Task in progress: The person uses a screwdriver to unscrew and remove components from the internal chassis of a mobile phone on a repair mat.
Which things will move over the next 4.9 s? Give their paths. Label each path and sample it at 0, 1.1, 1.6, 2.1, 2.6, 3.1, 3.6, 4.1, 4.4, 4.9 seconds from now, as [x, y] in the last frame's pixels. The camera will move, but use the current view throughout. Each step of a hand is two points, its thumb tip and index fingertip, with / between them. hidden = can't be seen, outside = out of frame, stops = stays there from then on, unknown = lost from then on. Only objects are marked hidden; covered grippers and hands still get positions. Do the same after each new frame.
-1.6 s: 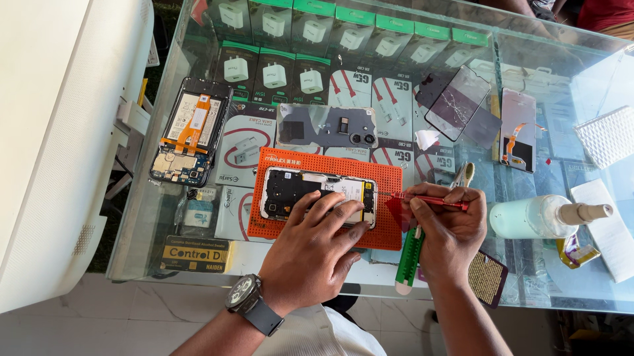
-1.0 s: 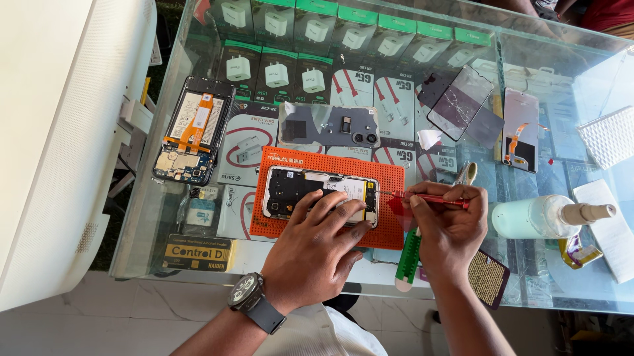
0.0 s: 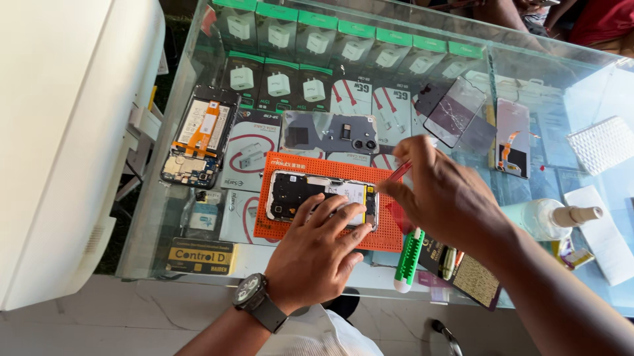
red precision screwdriver: [399, 172] [419, 150] [373, 128] [372, 129] [412, 164] [425, 199] stops
left hand: [359, 258]/[367, 227] [360, 261]/[365, 231] [361, 261]/[365, 236] [361, 262]/[365, 236] [359, 264]/[365, 235] [359, 261]/[367, 228] [360, 261]/[368, 230] [360, 261]/[368, 230] [359, 260]/[371, 212] [356, 259]/[366, 207]
right hand: [383, 187]/[406, 155] [408, 154]/[428, 141] [368, 127]/[392, 119] [370, 127]/[393, 122] [404, 163]/[431, 160] [419, 198]/[444, 196] stops

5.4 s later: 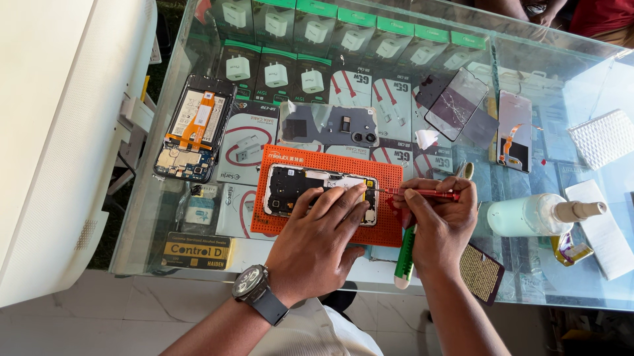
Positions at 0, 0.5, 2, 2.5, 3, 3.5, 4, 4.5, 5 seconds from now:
red precision screwdriver: [419, 193] [394, 166] [385, 177] [377, 121] [373, 119] [395, 129] [438, 215] [425, 228] [425, 227]
left hand: [360, 253]/[363, 204] [360, 253]/[362, 205] [362, 254]/[362, 207] [363, 248]/[367, 222] [370, 267]/[361, 260] [367, 265]/[359, 258] [360, 266]/[352, 263] stops
right hand: [414, 192]/[440, 190] [377, 175]/[397, 154] [376, 185]/[386, 166] [371, 120]/[398, 109] [368, 118]/[393, 108] [389, 130]/[415, 120] [439, 215]/[464, 211] [421, 228]/[445, 228] [421, 228]/[446, 227]

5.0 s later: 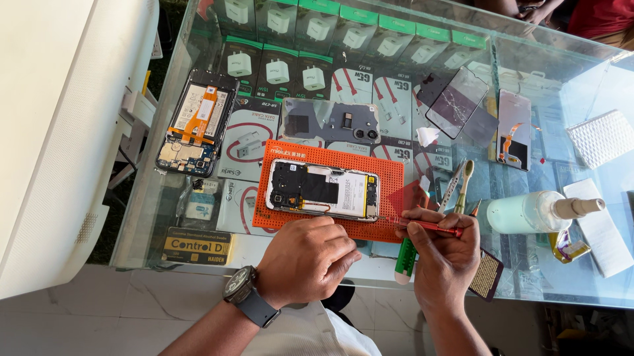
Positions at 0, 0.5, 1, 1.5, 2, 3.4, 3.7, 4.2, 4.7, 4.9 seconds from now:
red precision screwdriver: [421, 224] [421, 225] [421, 225] [422, 226] [423, 229] [395, 226] [383, 209] [397, 203] [393, 205] [388, 209]
right hand: [418, 225]/[443, 224] [418, 225]/[442, 224] [417, 226]/[441, 225] [419, 225]/[443, 226] [417, 228]/[441, 227] [379, 224]/[387, 220] [378, 227]/[382, 199] [380, 210]/[407, 192] [378, 210]/[402, 194] [374, 209]/[392, 198]

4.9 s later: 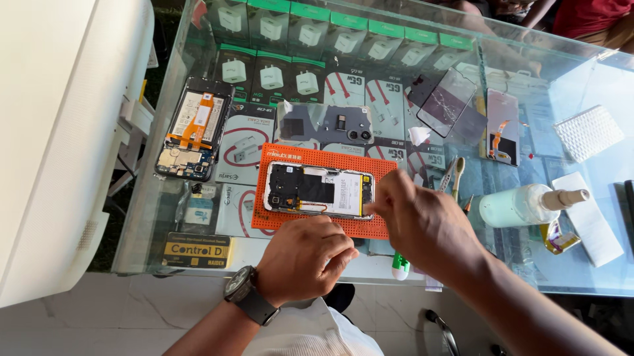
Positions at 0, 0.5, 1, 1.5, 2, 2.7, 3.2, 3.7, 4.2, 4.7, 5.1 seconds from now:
red precision screwdriver: [384, 204] [379, 208] [407, 161] [367, 113] [365, 114] [342, 165] [325, 166] [326, 166] [303, 169] [290, 155] [273, 159]
right hand: [370, 204]/[387, 192] [379, 215]/[386, 203] [406, 164]/[420, 152] [361, 112]/[384, 102] [360, 113]/[383, 103] [335, 168]/[362, 153] [321, 169]/[345, 155] [321, 169]/[344, 156] [302, 174]/[313, 161] [274, 168]/[294, 140] [268, 164]/[267, 149]

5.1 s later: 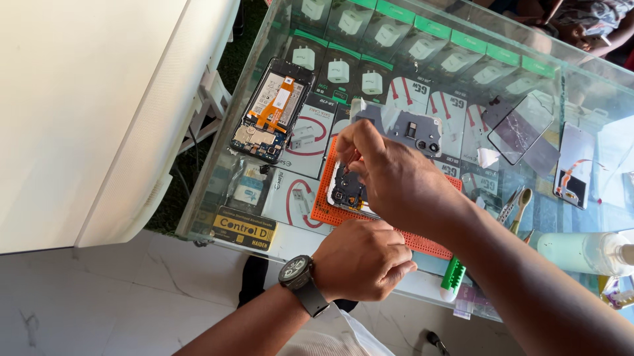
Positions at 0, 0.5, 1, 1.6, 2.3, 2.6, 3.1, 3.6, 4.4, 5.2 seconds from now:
red precision screwdriver: [354, 158] [356, 163] [380, 160] [445, 147] [446, 146] [482, 173] [506, 236] [498, 248] [512, 242] [498, 242]
left hand: [410, 270]/[403, 265] [410, 273]/[397, 270] [413, 275]/[400, 270] [413, 275]/[399, 271] [414, 274]/[401, 269] [411, 274]/[400, 270] [405, 271]/[398, 269] [385, 292]/[380, 288] [299, 280]/[294, 278] [294, 276]/[290, 275]
right hand: [346, 162]/[350, 147] [347, 166]/[355, 146] [376, 163]/[386, 157] [441, 145]/[469, 144] [443, 144]/[472, 143] [476, 171]/[508, 171] [506, 238]/[536, 238] [497, 250]/[525, 248] [513, 244]/[541, 251] [500, 244]/[529, 248]

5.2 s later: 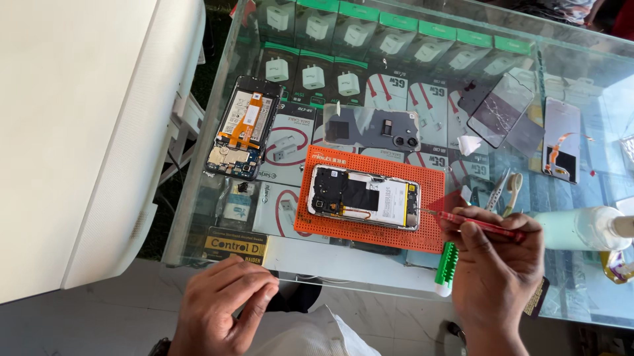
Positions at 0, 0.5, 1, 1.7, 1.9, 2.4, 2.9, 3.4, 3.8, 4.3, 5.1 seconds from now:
red precision screwdriver: [473, 223] [425, 215] [386, 204] [381, 201] [381, 201] [379, 201] [380, 201] [378, 202] [350, 198] [331, 198] [338, 186]
left hand: [274, 283]/[270, 282] [265, 292]/[262, 290] [251, 243]/[254, 245] [256, 222]/[255, 227] stops
right hand: [474, 226]/[503, 226] [425, 217]/[452, 209] [388, 205]/[414, 196] [381, 201]/[406, 194] [380, 201]/[405, 195] [378, 201]/[403, 194] [379, 201]/[404, 195] [375, 203]/[400, 195] [351, 202]/[366, 196] [340, 203]/[338, 190] [338, 191]/[349, 178]

